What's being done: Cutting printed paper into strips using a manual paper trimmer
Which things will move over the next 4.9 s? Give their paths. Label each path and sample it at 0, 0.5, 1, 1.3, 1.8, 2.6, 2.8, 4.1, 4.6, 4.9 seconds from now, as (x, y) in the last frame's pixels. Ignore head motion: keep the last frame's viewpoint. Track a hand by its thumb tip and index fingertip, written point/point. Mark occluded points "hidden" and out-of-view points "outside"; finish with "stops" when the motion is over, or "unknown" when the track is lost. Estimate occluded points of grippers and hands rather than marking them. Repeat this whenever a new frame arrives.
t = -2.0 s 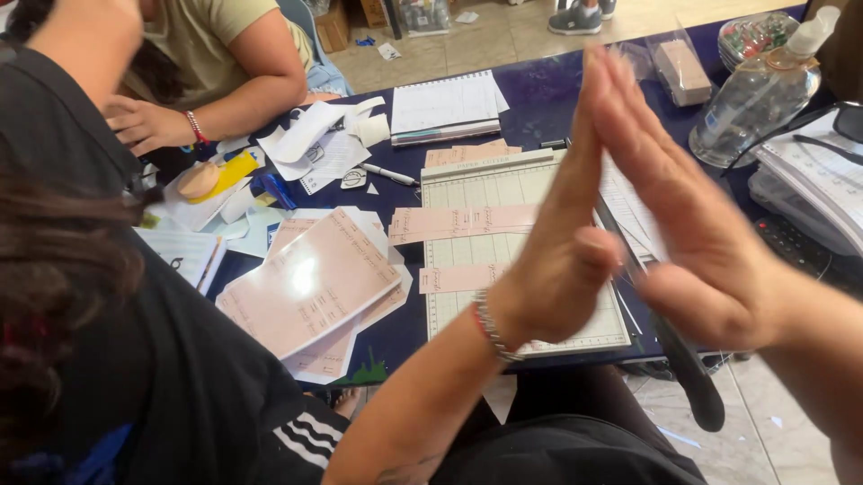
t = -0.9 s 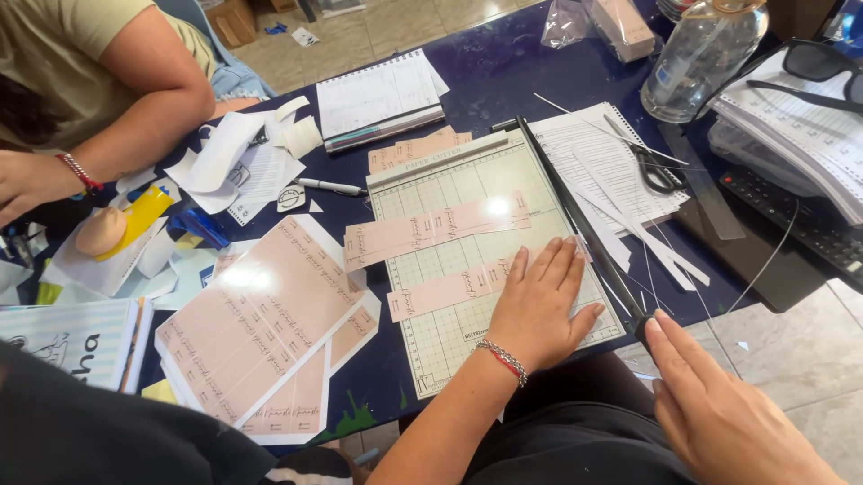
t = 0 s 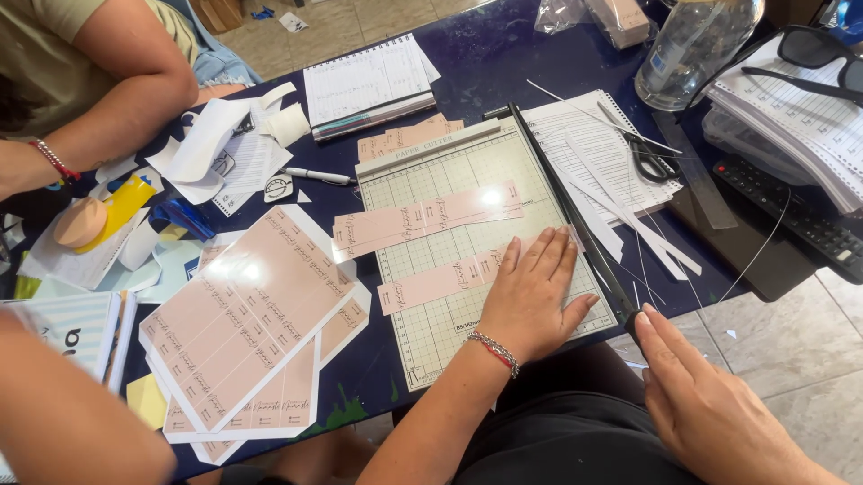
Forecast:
black paper trimmer blade arm: (601, 271) (600, 276) (644, 250) (648, 251) (650, 251) (606, 270) stops
pink printed paper strip: (452, 278) (451, 278) (458, 278) (458, 278) (484, 270) (559, 234) stops
left hand: (597, 295)/(575, 240) (594, 292)/(576, 239) (573, 269)/(557, 217) (599, 213)/(561, 178) (503, 319)/(481, 280) (586, 283)/(557, 237) (586, 282)/(558, 235) (589, 282)/(559, 235) (589, 283)/(559, 234) (589, 282)/(565, 236)
right hand: (649, 385)/(643, 322) (639, 384)/(631, 322) (686, 353)/(706, 288) (691, 337)/(707, 283) (689, 330)/(707, 283) (650, 357)/(667, 361) (646, 365)/(662, 364) stops

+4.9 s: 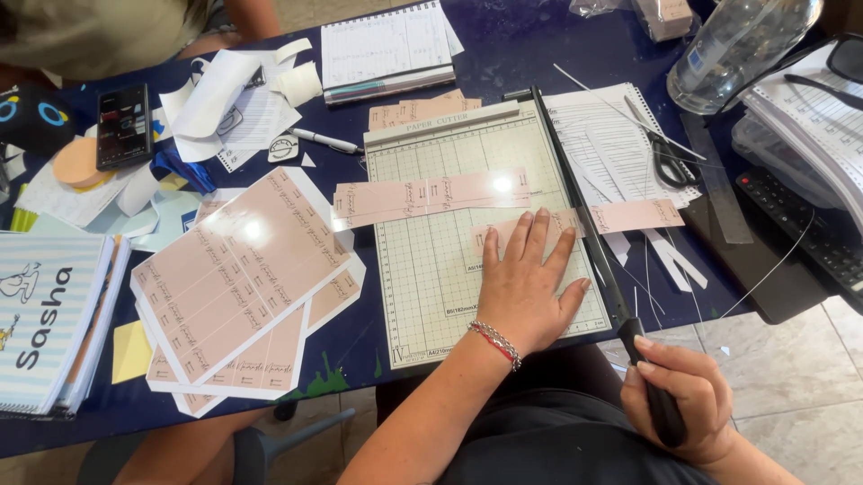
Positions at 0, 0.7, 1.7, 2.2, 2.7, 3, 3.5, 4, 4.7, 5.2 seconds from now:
black paper trimmer blade arm: (605, 272) (614, 276) (606, 272) (612, 275) (630, 269) (622, 274) (622, 274) (622, 274) (622, 274) (618, 261)
pink printed paper strip: (566, 224) (556, 236) (546, 231) (539, 240) (539, 240) (540, 229) (509, 269) (513, 270) (538, 256) (560, 239)
short pink printed label: hidden (642, 227) (642, 227) (642, 227) (642, 227) (642, 227) (617, 232) (628, 90) (454, 85) (454, 85)
left hand: (589, 278)/(571, 228) (587, 279)/(571, 229) (588, 279)/(571, 227) (551, 263)/(543, 217) (555, 385)/(570, 362) (544, 300)/(518, 238) (519, 365)/(487, 308) (538, 373)/(517, 312) (535, 298)/(534, 250) (564, 224)/(558, 175)
right hand: (632, 371)/(651, 372) (639, 366)/(663, 371) (634, 367)/(656, 374) (637, 365)/(664, 368) (628, 350)/(691, 332) (647, 333)/(662, 291) (629, 245)/(610, 207) (632, 103)/(638, 111) (567, 82)/(554, 70) (646, 393)/(661, 323)

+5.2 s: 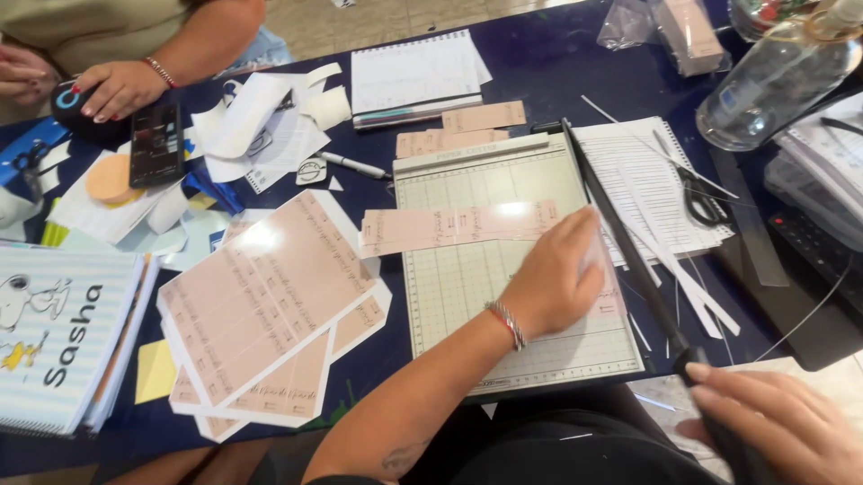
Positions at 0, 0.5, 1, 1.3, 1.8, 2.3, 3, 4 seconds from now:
black paper trimmer blade arm: (661, 307) (715, 283) (672, 303) (652, 311) (649, 312) (648, 313) (647, 315) (637, 321)
pink printed paper strip: (605, 286) (631, 285) (607, 272) (607, 267) (608, 266) (610, 265) (611, 266) (621, 272)
left hand: (599, 263)/(591, 211) (626, 252)/(636, 239) (603, 298)/(593, 234) (604, 294)/(594, 227) (605, 293)/(594, 227) (604, 293)/(593, 226) (607, 295)/(594, 228) (622, 298)/(602, 224)
right hand: (687, 442)/(706, 373) (744, 387)/(803, 330) (684, 398)/(709, 383) (667, 409)/(684, 403) (662, 412)/(680, 407) (662, 411)/(680, 407) (662, 408)/(680, 408) (645, 410)/(664, 409)

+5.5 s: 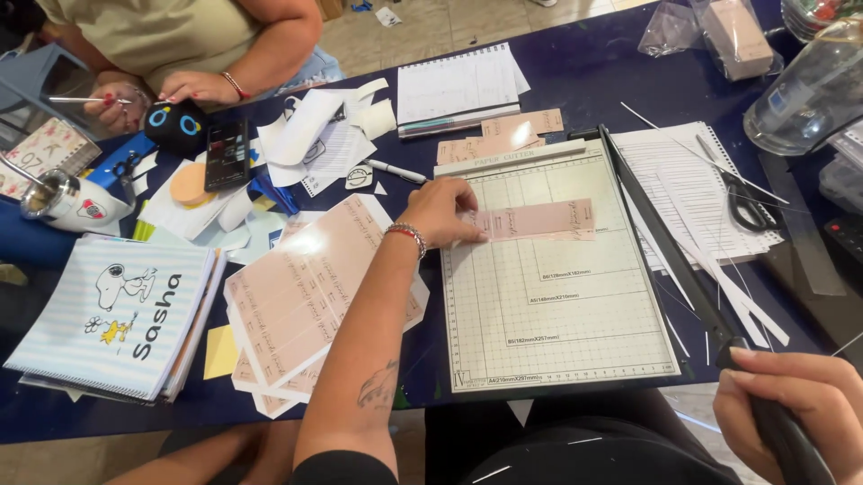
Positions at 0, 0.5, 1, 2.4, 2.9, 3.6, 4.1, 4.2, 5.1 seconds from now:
black paper trimmer blade arm: (696, 296) (724, 302) (742, 281) (742, 284) (742, 292) (684, 309) stops
pink printed paper strip: (519, 220) (559, 276) (615, 290) (615, 290) (610, 286) (644, 255) stops
left hand: (488, 240)/(473, 214) (522, 263)/(531, 247) (629, 179)/(639, 172) (596, 390)/(592, 394) (587, 365)/(571, 304) (655, 339)/(626, 266) stops
right hand: (719, 381)/(738, 391) (741, 347)/(759, 362) (776, 302)/(805, 321) (764, 305)/(791, 332) (732, 354)/(790, 332) (694, 391)/(725, 403) (688, 394)/(717, 407) stops

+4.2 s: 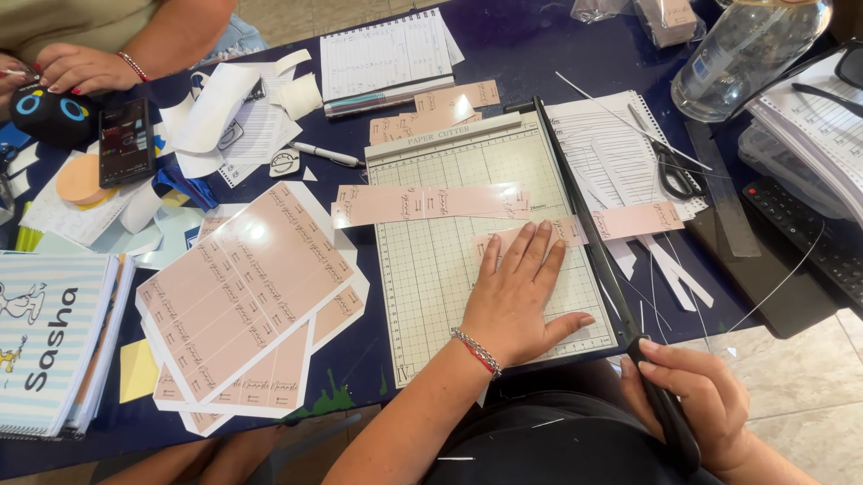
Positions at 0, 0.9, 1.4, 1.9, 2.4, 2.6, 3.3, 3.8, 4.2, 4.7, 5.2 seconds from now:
black paper trimmer blade arm: (612, 283) (610, 285) (605, 286) (614, 291) (612, 287) (610, 293) (605, 295) (605, 295) (605, 295) (605, 295) (649, 272)
pink printed paper strip: (576, 229) (575, 229) (573, 230) (574, 232) (573, 231) (563, 236) (520, 248) (526, 300) (525, 337) (536, 362) (552, 292)
short pink printed label: hidden hidden hidden hidden hidden (641, 229) (616, 232) (637, 213) (466, 74) (456, 91) (456, 91)
left hand: (593, 316)/(563, 239) (593, 314)/(562, 239) (593, 315)/(562, 239) (592, 314)/(564, 238) (594, 313)/(565, 238) (592, 314)/(565, 240) (442, 309)/(432, 278) (553, 382)/(526, 323) (516, 351)/(514, 368) (527, 372)/(530, 369) (525, 304)/(547, 315)
right hand: (622, 366)/(648, 374) (621, 367)/(649, 375) (620, 373)/(644, 378) (626, 364)/(656, 372) (622, 366)/(652, 374) (616, 375)/(642, 378) (653, 240)/(628, 218) (673, 202)/(653, 208) (514, 86)/(483, 68) (648, 313)/(620, 269) (666, 359)/(711, 319)

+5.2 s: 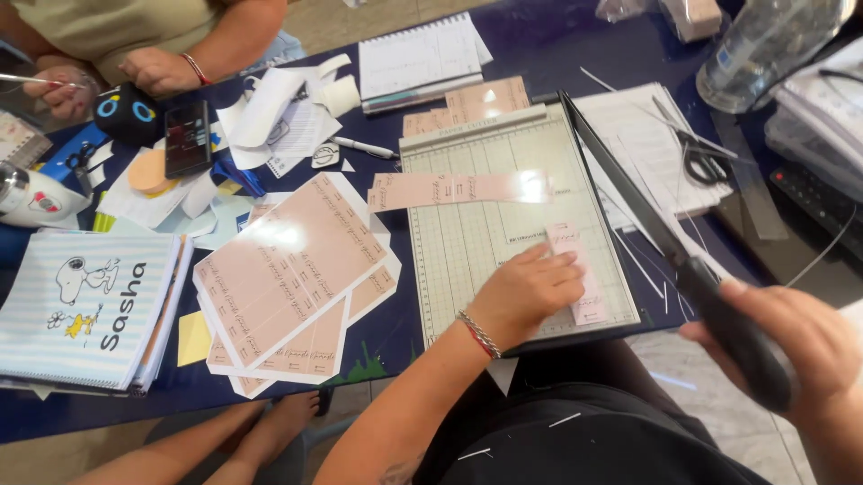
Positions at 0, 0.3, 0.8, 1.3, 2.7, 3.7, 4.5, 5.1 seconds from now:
black paper trimmer blade arm: (670, 245) (697, 208) (699, 217) (653, 268) (642, 273) (636, 269) (646, 272) (660, 251)
pink printed paper strip: (577, 272) (584, 272) (576, 258) (601, 247) (606, 242) (605, 245) (610, 323) hidden
left hand: (551, 283)/(572, 293) (596, 191)/(580, 166) (587, 278)/(565, 212) (616, 265)/(592, 205) (616, 267)/(596, 199) (619, 270)/(598, 203) (599, 340)/(604, 279) (462, 114)/(456, 115)
right hand: (688, 331)/(731, 289) (724, 268)/(776, 209) (712, 279)/(760, 233) (665, 340)/(694, 333) (664, 352)/(690, 352) (658, 352)/(684, 355) (653, 340)/(682, 331) (664, 336)/(712, 305)

